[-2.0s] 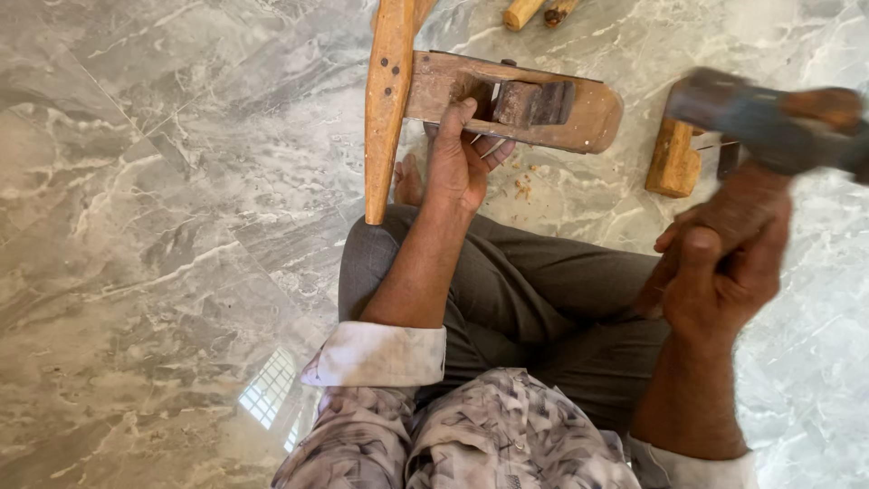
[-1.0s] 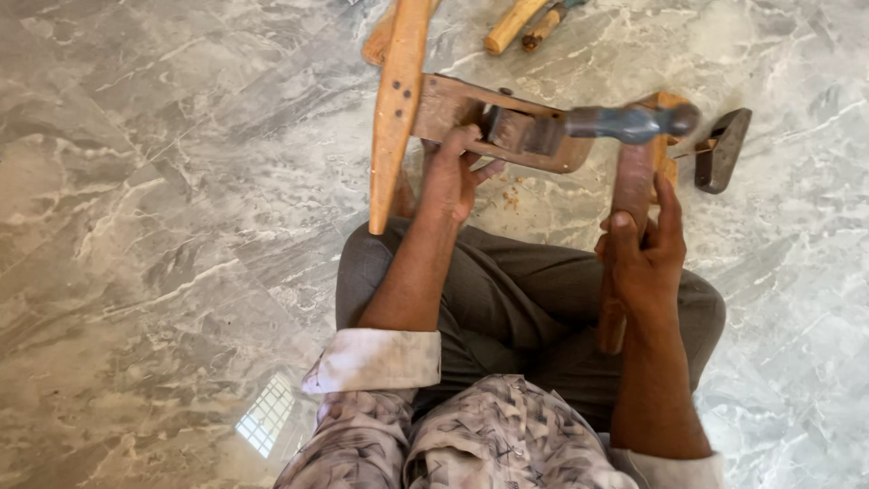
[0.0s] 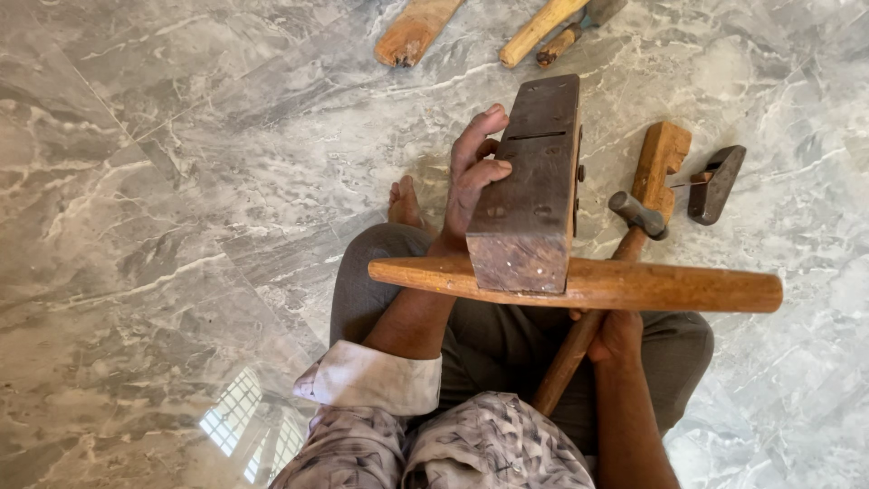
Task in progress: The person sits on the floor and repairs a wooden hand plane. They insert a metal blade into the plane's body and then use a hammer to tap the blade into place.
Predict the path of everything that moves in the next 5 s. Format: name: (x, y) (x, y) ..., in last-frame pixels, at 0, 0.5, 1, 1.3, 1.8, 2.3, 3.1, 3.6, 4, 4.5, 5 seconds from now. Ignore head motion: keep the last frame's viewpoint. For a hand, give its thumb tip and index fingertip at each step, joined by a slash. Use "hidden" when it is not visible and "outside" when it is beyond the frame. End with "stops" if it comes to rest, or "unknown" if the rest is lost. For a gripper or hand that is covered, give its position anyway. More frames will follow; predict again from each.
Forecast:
large wooden hand plane with crossbar handle: (530, 193) (486, 125) (497, 124) (495, 128) (488, 130) (485, 129) (486, 140) (530, 186) (529, 184) (469, 117) (486, 128)
ball-peen hammer with blue head: (600, 296) (723, 301) (704, 206) (686, 281) (658, 288) (706, 256) (611, 289) (577, 301) (578, 301) (642, 304) (693, 207)
left hand: (517, 190)/(507, 172) (483, 132)/(480, 118) (488, 133)/(485, 123) (489, 138)/(488, 128) (478, 142)/(470, 132) (475, 135)/(479, 125) (510, 161)/(509, 138) (524, 181)/(502, 153) (527, 179)/(505, 147) (464, 120)/(454, 107) (481, 131)/(463, 111)
right hand: (619, 279)/(604, 273) (655, 302)/(672, 299) (661, 232)/(619, 203) (635, 292)/(577, 291) (610, 301)/(584, 281) (730, 266)/(678, 229) (631, 269)/(615, 249) (594, 268)/(580, 269) (590, 264)/(577, 267) (620, 314)/(636, 289) (645, 208)/(661, 195)

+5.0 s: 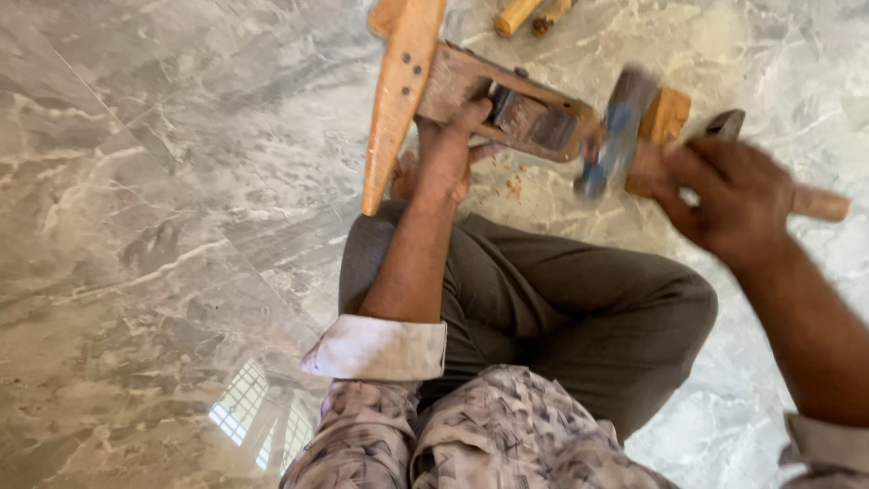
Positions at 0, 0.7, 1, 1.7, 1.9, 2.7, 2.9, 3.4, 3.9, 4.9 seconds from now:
large wooden hand plane with crossbar handle: (486, 101) (477, 96) (469, 92) (509, 119) (520, 123) (506, 124) (462, 76) (461, 78) (483, 88) (540, 147)
ball-peen hammer with blue head: (699, 170) (613, 257) (651, 243) (582, 259) (572, 269) (586, 261) (661, 237) (661, 207) (677, 186) (574, 285)
left hand: (482, 103)/(462, 84) (472, 103)/(448, 85) (463, 93)/(435, 85) (493, 110)/(479, 87) (508, 116)/(493, 95) (507, 153)/(475, 84) (471, 87)/(457, 74) (436, 80)/(450, 69) (464, 86)/(471, 75) (535, 147)/(510, 116)
right hand: (651, 173)/(667, 159) (589, 270)/(591, 243) (657, 243)/(640, 207) (598, 226)/(590, 213) (587, 231)/(582, 219) (592, 230)/(582, 232) (641, 251)/(652, 227) (610, 220)/(569, 226) (607, 209)/(593, 188) (586, 246)/(580, 243)

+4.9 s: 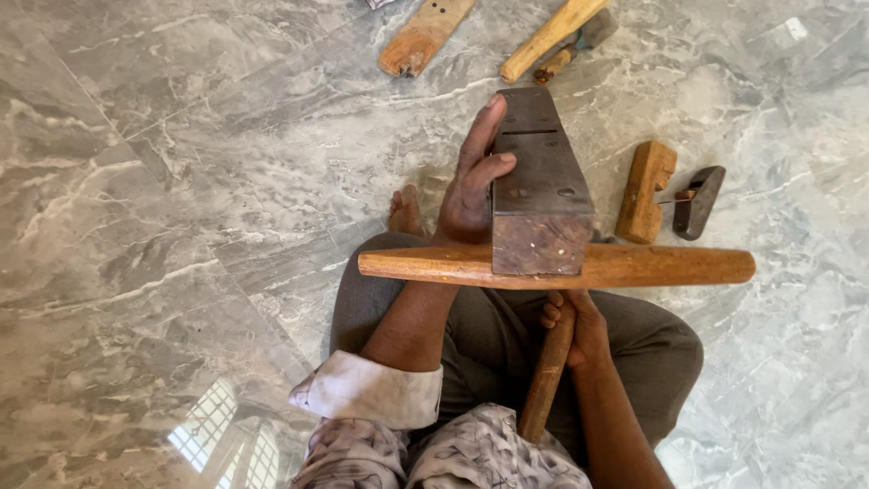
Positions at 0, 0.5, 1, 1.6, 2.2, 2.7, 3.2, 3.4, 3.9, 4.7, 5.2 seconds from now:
large wooden hand plane with crossbar handle: (540, 193) (539, 196) (538, 195) (539, 196) (474, 159) (478, 130) (479, 130) (484, 130) (472, 127) (468, 126) (504, 187)
ball-peen hammer with blue head: (561, 323) (547, 330) (543, 330) (545, 327) (574, 312) (664, 286) (651, 268) (638, 270) (551, 232) (612, 256) (565, 318)
left hand: (535, 192)/(514, 162) (544, 222)/(513, 173) (543, 219)/(513, 170) (541, 209)/(513, 170) (502, 155)/(476, 109) (457, 127)/(449, 114) (463, 132)/(451, 118) (466, 131)/(454, 118) (458, 128)/(416, 127) (463, 143)/(424, 129) (486, 180)/(476, 153)
right hand: (574, 285)/(569, 281) (559, 291)/(549, 289) (553, 290)/(546, 292) (550, 290)/(544, 292) (593, 281)/(570, 267) (636, 291)/(590, 286) (609, 283)/(607, 251) (633, 295)/(646, 260) (550, 230)/(569, 188) (624, 253)/(644, 212) (579, 281)/(567, 275)

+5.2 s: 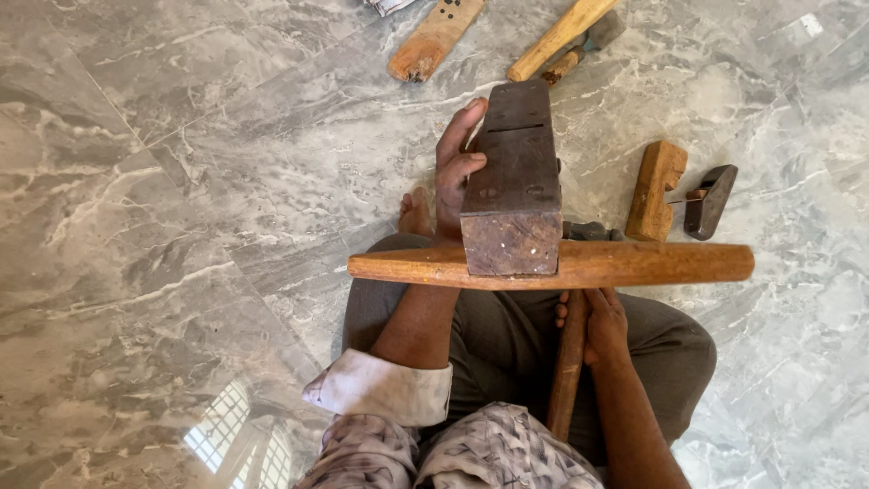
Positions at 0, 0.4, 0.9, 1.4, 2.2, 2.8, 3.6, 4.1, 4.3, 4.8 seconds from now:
large wooden hand plane with crossbar handle: (513, 187) (534, 198) (479, 148) (461, 136) (453, 133) (535, 190) (464, 131) (457, 136) (437, 122) (516, 185)
ball-peen hammer with blue head: (576, 319) (574, 319) (651, 287) (635, 287) (548, 222) (574, 313) (607, 288) (548, 240) (567, 255) (573, 303)
left hand: (495, 181)/(485, 155) (525, 207)/(503, 175) (468, 162)/(479, 134) (465, 137)/(449, 126) (451, 136)/(433, 126) (530, 179)/(507, 159) (483, 153)/(462, 142) (451, 135)/(429, 125) (446, 132)/(422, 116) (499, 185)/(487, 155)
right hand: (590, 282)/(577, 276) (586, 289)/(571, 287) (645, 301)/(684, 251) (607, 313)/(666, 298) (547, 239)/(573, 198) (591, 289)/(590, 268) (593, 307)/(636, 270) (544, 270)/(564, 240) (555, 287)/(591, 252) (576, 300)/(602, 269)

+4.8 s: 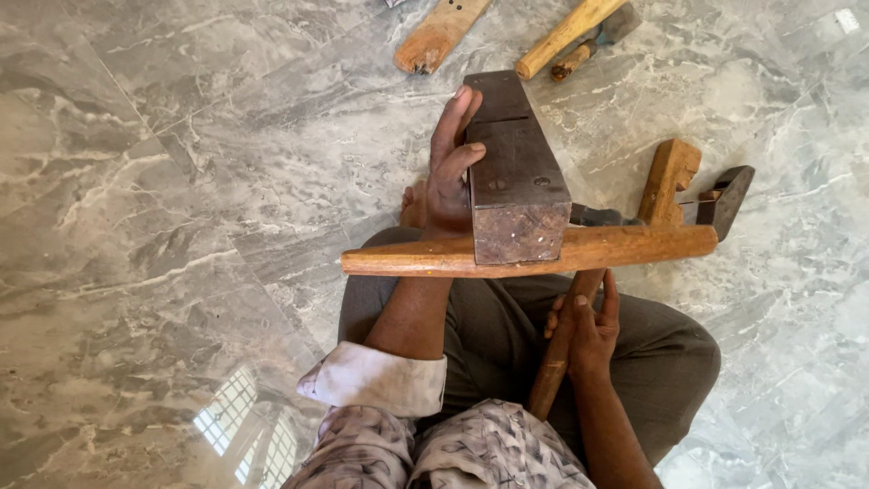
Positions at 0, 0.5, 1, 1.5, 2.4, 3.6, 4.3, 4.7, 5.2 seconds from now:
large wooden hand plane with crossbar handle: (516, 179) (521, 182) (426, 133) (460, 141) (441, 136) (453, 131) (535, 232) (479, 192) (466, 151)
ball-peen hammer with blue head: (576, 302) (565, 301) (587, 240) (626, 192) (571, 229) (622, 243) (611, 260) (602, 256) (626, 274)
left hand: (500, 179)/(487, 148) (523, 192)/(492, 154) (424, 133)/(399, 105) (451, 151)/(447, 128) (442, 134)/(443, 119) (462, 151)/(447, 134) (533, 225)/(522, 193) (500, 195)/(485, 158) (463, 148)/(460, 142)
right hand: (579, 299)/(607, 268) (570, 297)/(591, 267) (570, 234)/(603, 198) (614, 190)/(651, 168) (546, 261)/(577, 233) (613, 236)/(628, 195) (614, 244)/(628, 223) (589, 238)/(599, 214) (576, 306)/(640, 281)

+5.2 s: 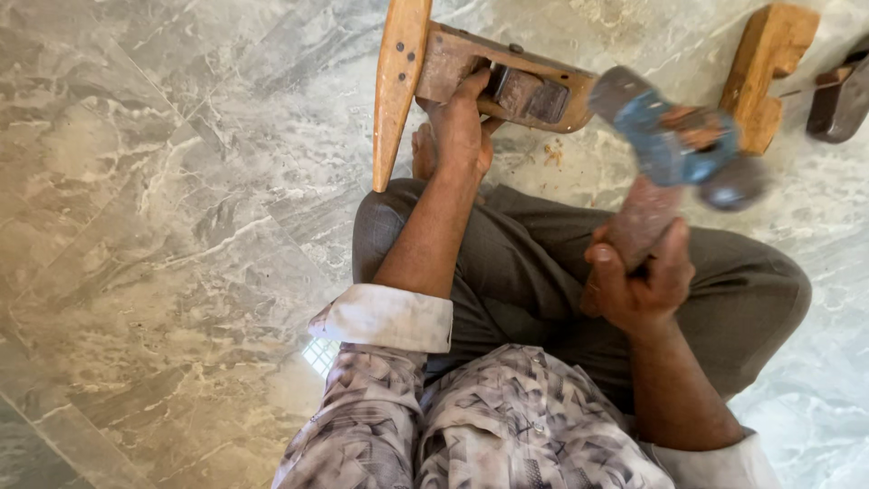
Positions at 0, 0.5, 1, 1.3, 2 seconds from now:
large wooden hand plane with crossbar handle: (486, 79) (501, 70) (558, 166) (554, 182) (494, 131)
ball-peen hammer with blue head: (649, 206) (640, 164) (680, 175) (665, 135) (675, 75)
left hand: (481, 76)/(480, 69) (493, 76)/(463, 66) (550, 165)/(532, 132) (557, 162)/(534, 141) (482, 102)/(461, 51)
right hand: (608, 244)/(677, 212) (616, 195)/(666, 143) (680, 149)/(677, 145) (662, 107)/(664, 104) (552, 202)/(530, 168)

